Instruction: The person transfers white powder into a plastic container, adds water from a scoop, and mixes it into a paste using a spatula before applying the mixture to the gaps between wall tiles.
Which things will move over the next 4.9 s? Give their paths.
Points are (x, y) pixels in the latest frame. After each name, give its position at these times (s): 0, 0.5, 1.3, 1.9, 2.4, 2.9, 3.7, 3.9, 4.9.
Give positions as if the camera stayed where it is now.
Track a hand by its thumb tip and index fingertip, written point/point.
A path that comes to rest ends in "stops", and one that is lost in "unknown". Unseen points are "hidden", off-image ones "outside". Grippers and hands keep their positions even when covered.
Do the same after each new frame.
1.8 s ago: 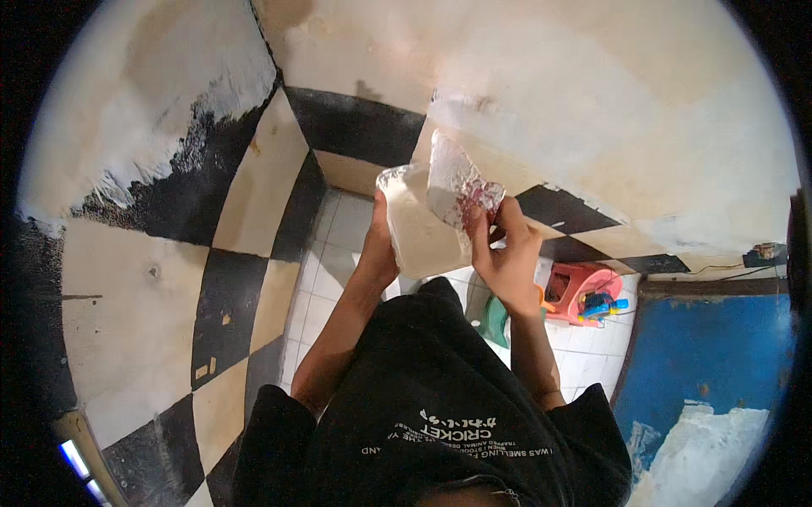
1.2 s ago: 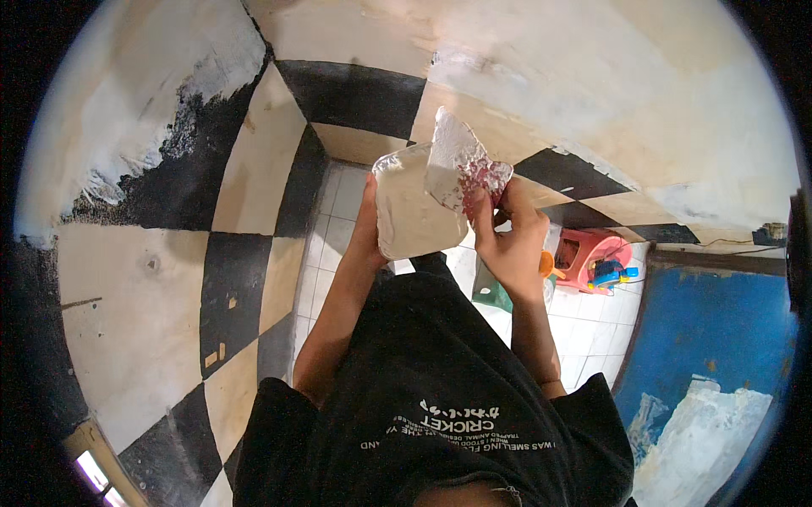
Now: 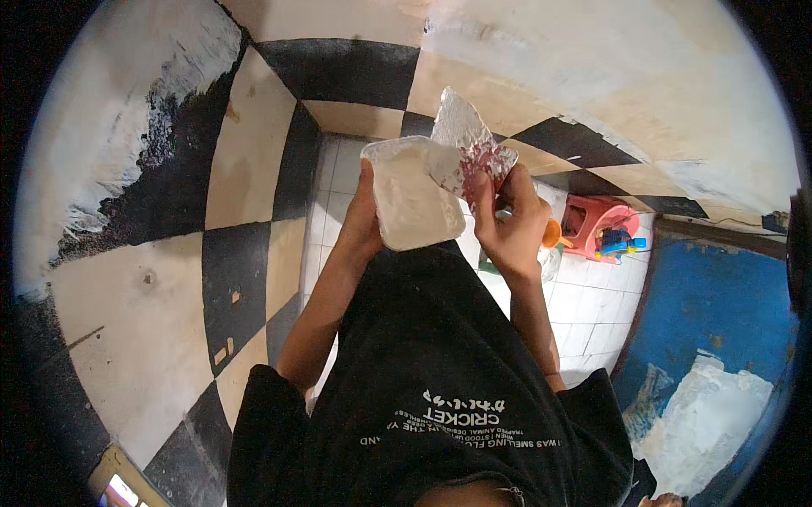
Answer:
rectangular plastic container of white paste: (411, 194) (415, 184) (416, 183) (405, 167) (413, 175) (406, 170) (422, 178) (424, 180) (425, 170)
red paste-covered spatula: (467, 148) (470, 137) (469, 136) (451, 152) (453, 155) (444, 162) (442, 149) (454, 148) (496, 153)
left hand: (366, 159)/(410, 161) (367, 164)/(395, 152) (371, 151)/(407, 151) (348, 150)/(390, 137) (362, 150)/(402, 145) (357, 148)/(397, 140) (377, 151)/(419, 144) (377, 151)/(420, 145) (384, 159)/(393, 146)
right hand: (482, 179)/(493, 182) (484, 172)/(496, 171) (481, 169)/(494, 172) (470, 178)/(484, 180) (467, 174)/(479, 176) (459, 195)/(474, 199) (461, 189)/(477, 189) (461, 189)/(479, 187) (505, 198)/(518, 190)

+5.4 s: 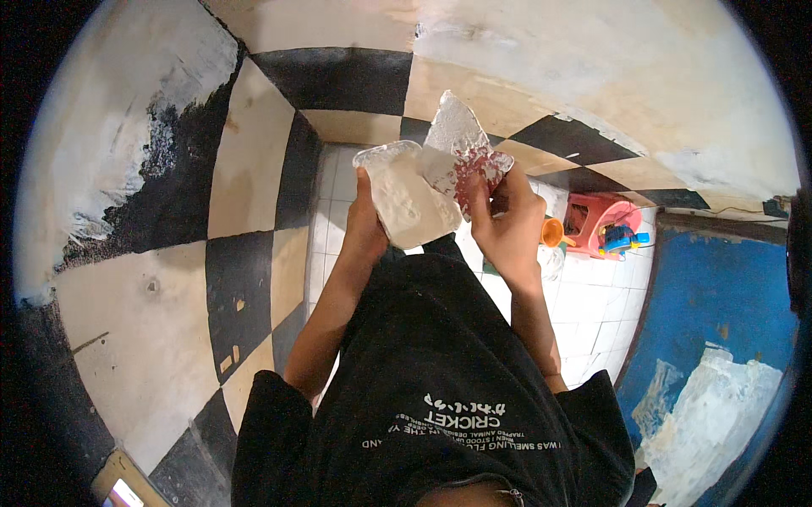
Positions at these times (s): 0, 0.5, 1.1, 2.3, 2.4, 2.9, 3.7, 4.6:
rectangular plastic container of white paste: (407, 194) (423, 187) (412, 164) (408, 180) (402, 181) (396, 178) (409, 177) (405, 181)
red paste-covered spatula: (461, 150) (476, 142) (478, 139) (462, 152) (460, 152) (432, 176) (440, 173) (464, 158)
left hand: (357, 170)/(399, 166) (360, 170)/(413, 158) (366, 149)/(391, 139) (368, 162)/(388, 160) (363, 163)/(384, 161) (352, 169)/(378, 159) (358, 166)/(397, 156) (378, 161)/(387, 159)
right hand: (474, 180)/(485, 178) (489, 178)/(501, 171) (493, 177)/(503, 167) (475, 192)/(493, 192) (473, 192)/(491, 192) (450, 204)/(467, 202) (463, 209)/(472, 199) (482, 188)/(493, 184)

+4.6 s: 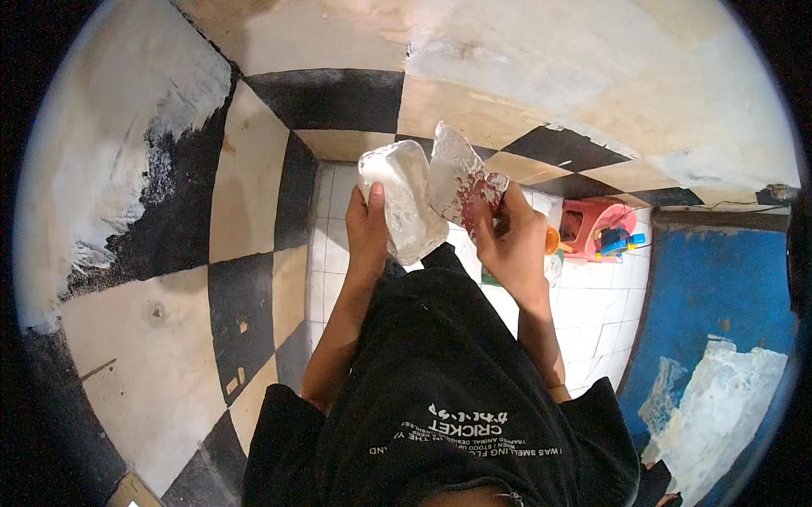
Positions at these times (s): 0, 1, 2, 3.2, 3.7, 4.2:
rectangular plastic container of white paste: (403, 202) (471, 172) (474, 190) (509, 182) stops
red paste-covered spatula: (462, 179) (524, 156) (549, 148) (523, 168) stops
left hand: (376, 183)/(385, 179) (435, 150)/(451, 148) (440, 160)/(463, 162) (480, 154)/(496, 155) (481, 156)/(495, 157) (474, 158)/(490, 158)
right hand: (481, 207)/(491, 203) (542, 163)/(552, 164) (566, 147)/(572, 153) (536, 163)/(541, 162) (535, 166)/(538, 166) (538, 169)/(544, 169)

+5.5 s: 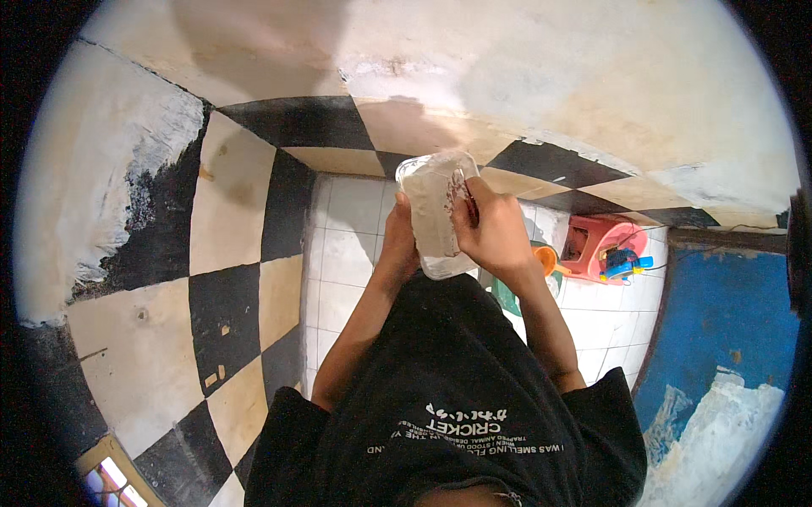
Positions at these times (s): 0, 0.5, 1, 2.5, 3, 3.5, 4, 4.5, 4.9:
rectangular plastic container of white paste: (438, 215) (443, 207) (448, 198) (344, 161) (332, 184) (335, 196) (324, 197) (313, 202) (318, 202)
red paste-covered spatula: (444, 200) (480, 201) (493, 198) (362, 152) (393, 79) (413, 98) (397, 52) (358, 50) (425, 105)
left hand: (395, 191)/(434, 186) (399, 176)/(433, 175) (409, 163)/(450, 165) (313, 128)/(362, 127) (289, 166)/(328, 161) (291, 176)/(329, 171) (282, 178)/(319, 172) (274, 184)/(310, 176) (275, 187)/(312, 180)
right hand: (463, 203)/(472, 201) (512, 195)/(506, 197) (514, 214)/(513, 201) (382, 170)/(375, 159) (408, 73)/(398, 71) (424, 104)/(413, 100) (413, 60)/(402, 56) (382, 41)/(375, 39) (434, 104)/(425, 98)

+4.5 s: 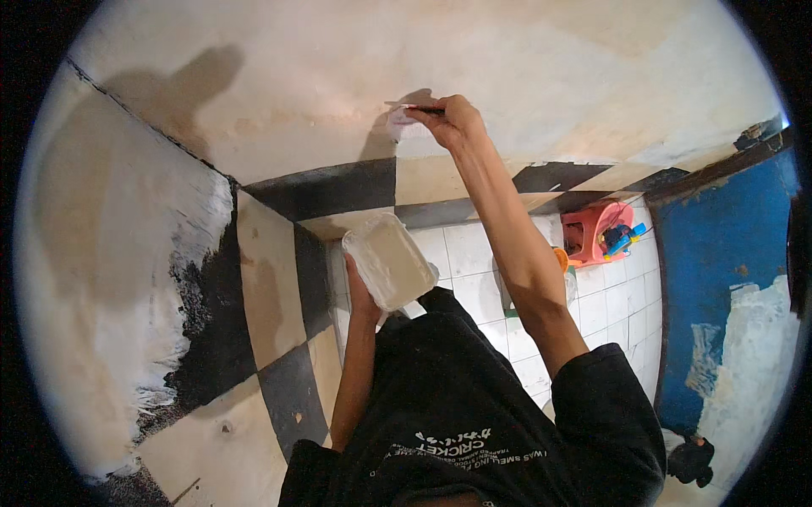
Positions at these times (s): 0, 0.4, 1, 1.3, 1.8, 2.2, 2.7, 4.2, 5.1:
rectangular plastic container of white paste: (390, 261) (394, 260) (395, 257) (382, 262) (374, 265) (379, 262) (379, 263) (368, 267) (369, 269)
red paste-covered spatula: (414, 110) (474, 155) (450, 160) (427, 109) (415, 114) (448, 139) (489, 152) (411, 119) (466, 150)
left hand: (349, 251)/(375, 237) (349, 253)/(376, 240) (350, 249)/(377, 236) (338, 256)/(366, 240) (329, 259)/(355, 240) (331, 259)/(358, 242) (333, 259)/(359, 242) (320, 264)/(347, 244) (323, 267)/(351, 248)
right hand: (438, 101)/(428, 99) (483, 152)/(472, 148) (460, 155)/(448, 153) (450, 116)/(440, 115) (434, 106)/(421, 105) (460, 131)/(449, 127) (503, 146)/(491, 144) (432, 111)/(420, 111) (475, 146)/(465, 146)

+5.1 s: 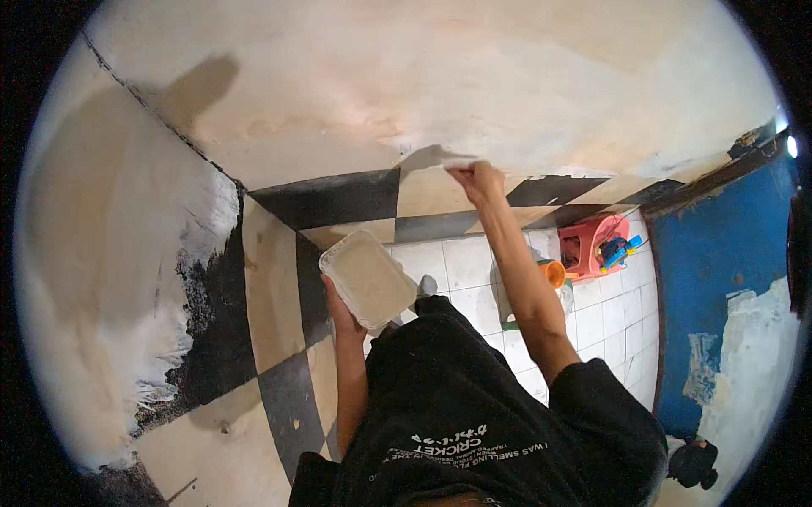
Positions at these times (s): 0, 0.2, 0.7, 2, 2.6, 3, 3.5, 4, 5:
rectangular plastic container of white paste: (368, 279) (366, 278) (369, 281) (390, 273) (380, 265) (368, 273) (359, 290) (360, 293) (367, 285)
red paste-covered spatula: (461, 164) (468, 123) (413, 138) (388, 272) (411, 250) (414, 188) (423, 138) (413, 132) (474, 164)
left hand: (324, 276)/(351, 259) (320, 276)/(346, 259) (323, 278)/(347, 260) (343, 257)/(382, 249) (333, 256)/(366, 244) (321, 271)/(348, 257) (313, 289)/(338, 270) (313, 293)/(337, 273) (319, 283)/(345, 265)
right hand: (470, 160)/(460, 160) (483, 127)/(470, 125) (421, 137)/(414, 135) (401, 258)/(405, 255) (429, 239)/(420, 240) (428, 194)/(419, 193) (438, 145)/(430, 144) (437, 128)/(427, 129) (486, 163)/(477, 162)

